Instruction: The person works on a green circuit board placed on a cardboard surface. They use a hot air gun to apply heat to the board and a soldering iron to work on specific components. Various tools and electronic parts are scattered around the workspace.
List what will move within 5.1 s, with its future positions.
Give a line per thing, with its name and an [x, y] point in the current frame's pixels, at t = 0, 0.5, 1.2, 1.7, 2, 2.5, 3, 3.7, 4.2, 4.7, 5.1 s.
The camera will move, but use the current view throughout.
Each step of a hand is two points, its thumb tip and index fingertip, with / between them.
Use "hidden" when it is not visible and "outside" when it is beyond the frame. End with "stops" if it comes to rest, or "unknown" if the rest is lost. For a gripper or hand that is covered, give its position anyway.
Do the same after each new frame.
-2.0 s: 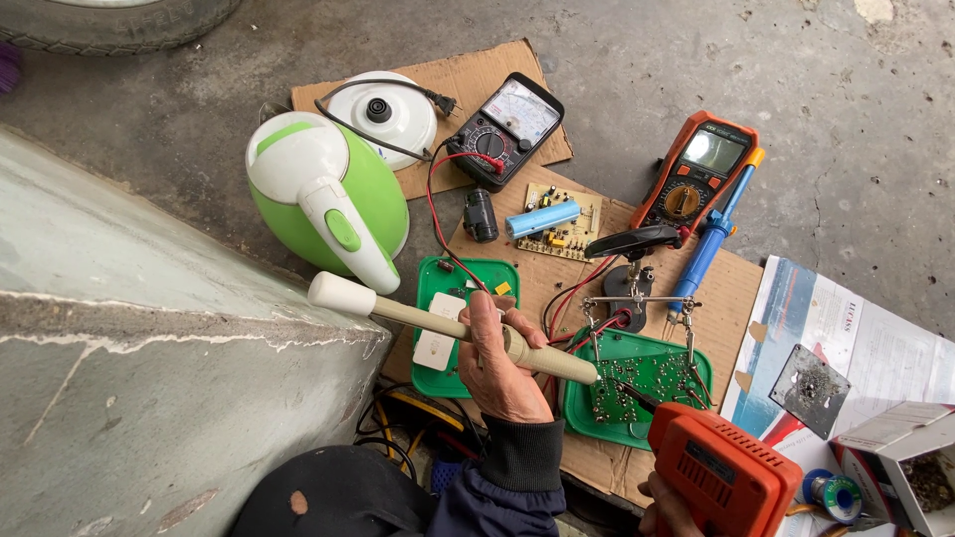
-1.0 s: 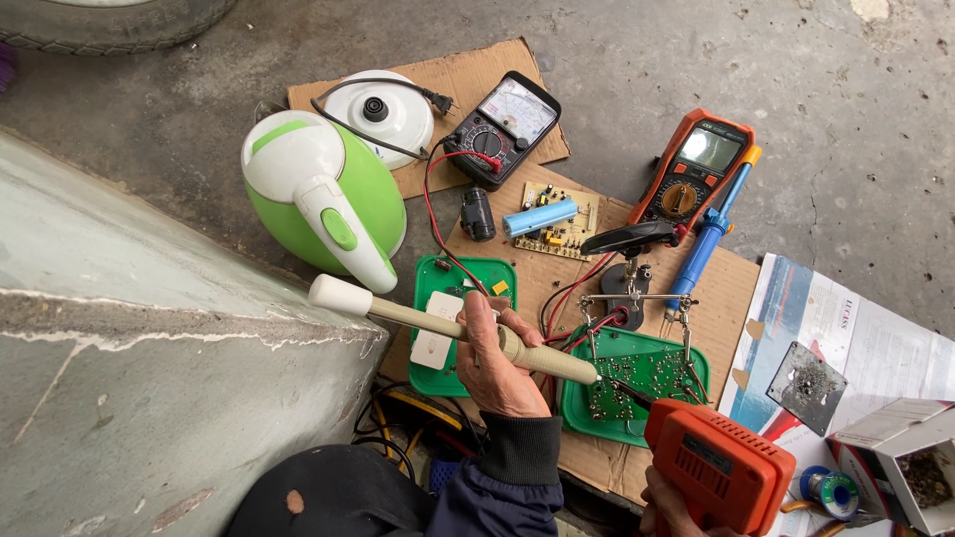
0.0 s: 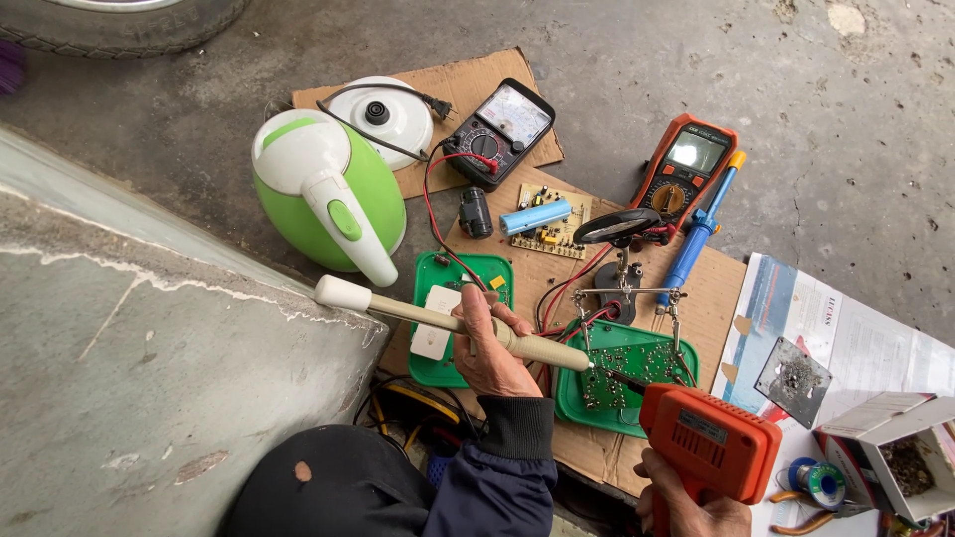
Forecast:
beige desoldering pump: [455, 325] [457, 325] [458, 326] [457, 329] [469, 333] [549, 387] [545, 380] [542, 367] [544, 365] [552, 361] [553, 364]
orange soldering gun: [707, 443] [709, 442] [710, 443] [719, 450] [784, 474] [814, 417] [759, 406] [814, 477] [752, 459] [757, 467] [757, 467]
left hand: [468, 292]/[497, 302] [472, 294]/[497, 298] [469, 293]/[493, 314] [465, 295]/[493, 327] [489, 300]/[504, 337] [570, 366]/[569, 360] [580, 359]/[570, 361] [579, 353]/[566, 356] [578, 354]/[566, 358] [597, 369]/[567, 356] [596, 371]/[570, 354]
right hand: [648, 446]/[650, 456] [649, 445]/[652, 461] [649, 447]/[651, 465] [656, 448]/[654, 464] [706, 454]/[689, 467] [752, 396]/[745, 393] [720, 393]/[725, 381] [793, 450]/[759, 446] [751, 463]/[731, 476] [632, 280]/[638, 280] [637, 275]/[629, 257]

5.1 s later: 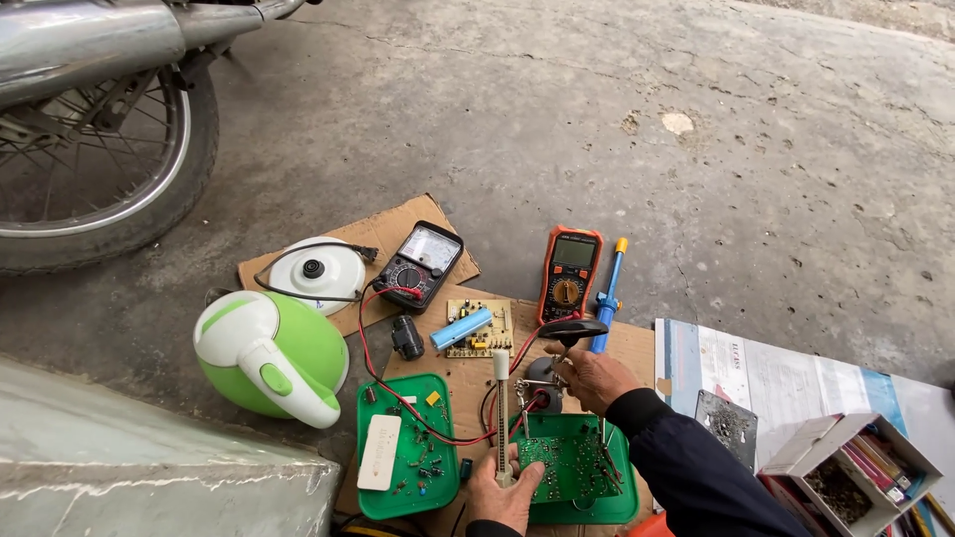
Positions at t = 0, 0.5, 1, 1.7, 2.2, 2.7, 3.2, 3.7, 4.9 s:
beige desoldering pump: [503, 465] [508, 465] [499, 466] [449, 468] [371, 484] [375, 494] [496, 528] [490, 518] [487, 480]
white rectangular plastic block: [379, 452] [379, 452] [379, 452] [379, 452] [379, 452] [388, 445] [519, 494] [532, 499] [547, 509]
left hand: [541, 464]/[518, 451] [539, 463]/[520, 449] [530, 454]/[509, 447] [473, 460]/[472, 454] [395, 468]/[348, 464] [402, 472]/[366, 474] [536, 518]/[492, 512] [521, 496]/[502, 492] [526, 467]/[513, 476]
right hand: [556, 364]/[550, 348] [563, 367]/[568, 367] [639, 428]/[641, 403] [612, 465]/[611, 453] [615, 466]/[615, 455] [616, 466]/[616, 455] [618, 466]/[617, 454] [613, 471]/[621, 456] [602, 455]/[595, 464]

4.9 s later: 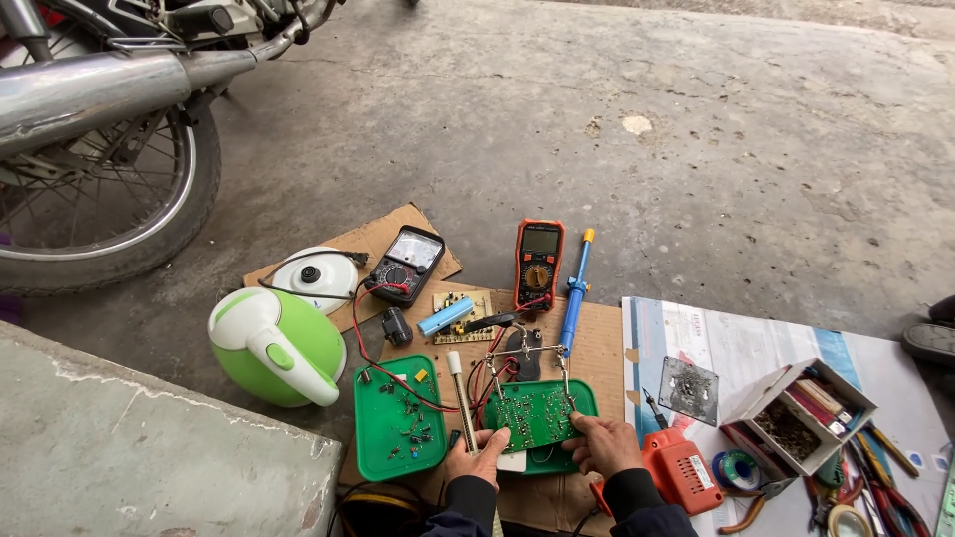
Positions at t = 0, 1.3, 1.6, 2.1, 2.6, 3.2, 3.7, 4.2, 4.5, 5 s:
beige desoldering pump: [472, 446] [478, 438] [480, 439] [483, 437] [478, 428] [479, 429] [478, 430] [475, 435] [489, 457] [482, 445]
green circuit board: [537, 419] [534, 405] [540, 405] [542, 401] [545, 408] [543, 404] [538, 403] [543, 400] [541, 399] [546, 409]
white rectangular plastic block: [512, 459] [512, 459] [512, 459] [512, 459] [511, 453] [509, 451] [509, 450] [505, 436] stops
green plastic tray: [542, 431] [542, 431] [542, 431] [542, 431] [548, 448] [547, 457] [547, 457] stops
left hand: [506, 430]/[496, 442] [515, 424]/[495, 436] [520, 427]/[497, 434] [523, 426]/[500, 435] [522, 425]/[492, 432] [522, 423]/[493, 433] [520, 425]/[491, 433] [503, 417]/[491, 429] [524, 469]/[489, 444] [516, 453]/[480, 432]
right hand: [572, 413]/[568, 424] [571, 384]/[563, 374] [575, 384]/[569, 392] [574, 381]/[569, 385] [582, 393]/[577, 390] [581, 387]/[572, 378] [555, 381]/[549, 382] [557, 379]/[561, 385] [557, 378]/[554, 383] [567, 391]/[578, 408]

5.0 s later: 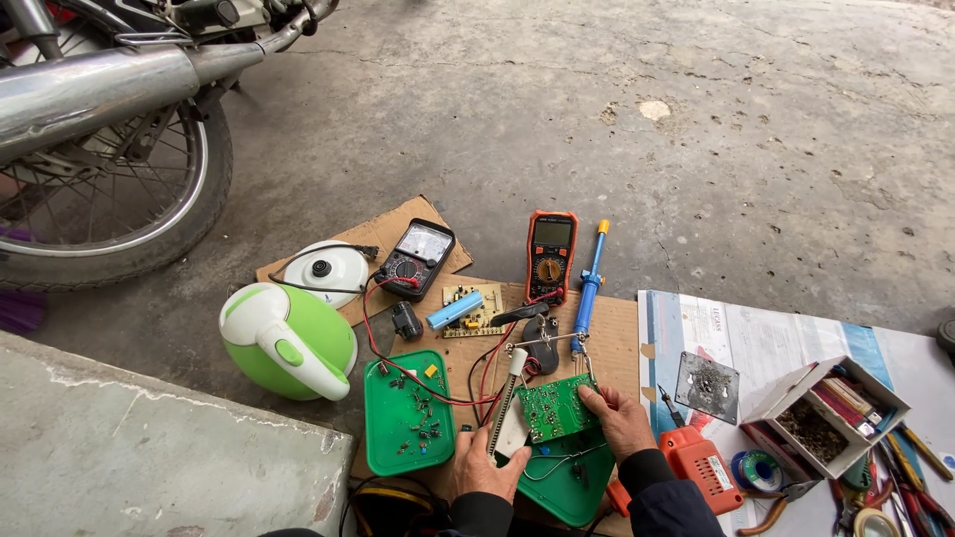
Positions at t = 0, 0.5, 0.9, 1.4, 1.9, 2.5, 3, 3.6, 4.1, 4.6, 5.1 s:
beige desoldering pump: [492, 443] [495, 442] [494, 444] [493, 443] [490, 447] [487, 447] [488, 448] [477, 371] [522, 321] [579, 299] [491, 302]
helping-hands stand with magnifier: [540, 343] [549, 347] [548, 346] [547, 348] [548, 350] [548, 346] [547, 347] [554, 345] [553, 345] [557, 354] [545, 345]
left hand: [527, 451]/[491, 430] [528, 451]/[493, 424] [530, 453]/[493, 427] [519, 453]/[490, 430] [522, 451]/[489, 424] [524, 448]/[487, 431] [525, 453]/[488, 430] [515, 359]/[491, 329] [559, 319]/[542, 308] [608, 300]/[591, 291] [509, 294]/[502, 317]
right hand: [579, 390]/[591, 407] [585, 398]/[588, 407] [587, 396]/[583, 395] [594, 397]/[593, 387] [599, 410]/[593, 404] [602, 405]/[599, 397] [603, 404]/[599, 396] [552, 397]/[607, 351] [544, 403]/[596, 352] stops

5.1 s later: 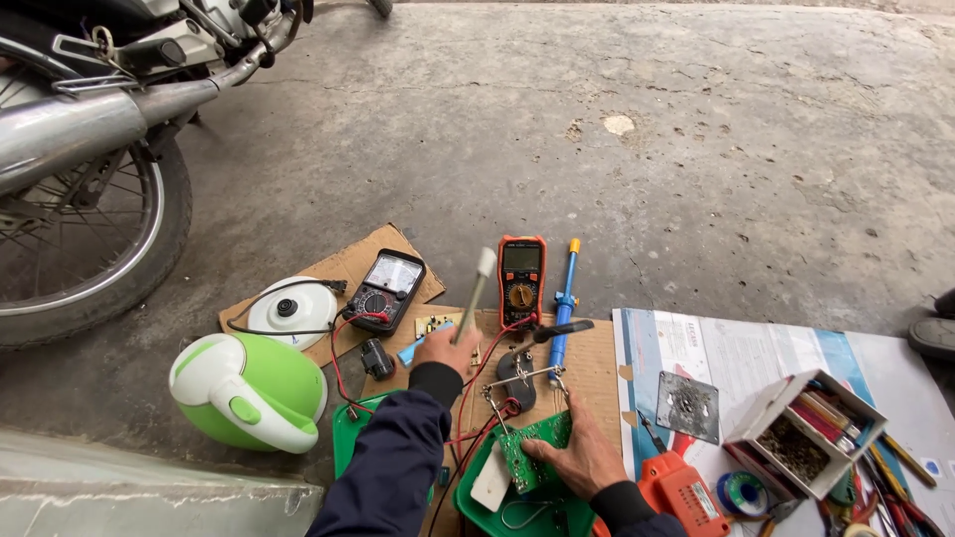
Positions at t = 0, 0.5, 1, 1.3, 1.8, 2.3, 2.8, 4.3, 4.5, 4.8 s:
beige desoldering pump: [458, 337] [498, 354] [503, 365] [499, 365] [485, 368] [493, 341] [546, 495] outside outside outside
green circuit board: [534, 452] [537, 454] [537, 456] [534, 455] [535, 456] [549, 457] [548, 464] [547, 476] stops
helping-hands stand with magnifier: [516, 379] [518, 383] [517, 399] [516, 399] [521, 393] [516, 393] [515, 390] [505, 414] stops
left hand: [476, 329]/[471, 352] [510, 373]/[512, 353] [516, 379]/[501, 361] [514, 378]/[497, 357] [508, 388]/[491, 377] [527, 343]/[516, 323] [526, 484]/[530, 461] outside/[468, 525] outside outside
right hand: [522, 441]/[571, 385] [520, 439]/[568, 384] [521, 441]/[570, 384] [522, 441]/[570, 387] [525, 446]/[573, 392] [590, 372]/[578, 387] [520, 409]/[552, 404] outside outside [867, 524]/[750, 508]

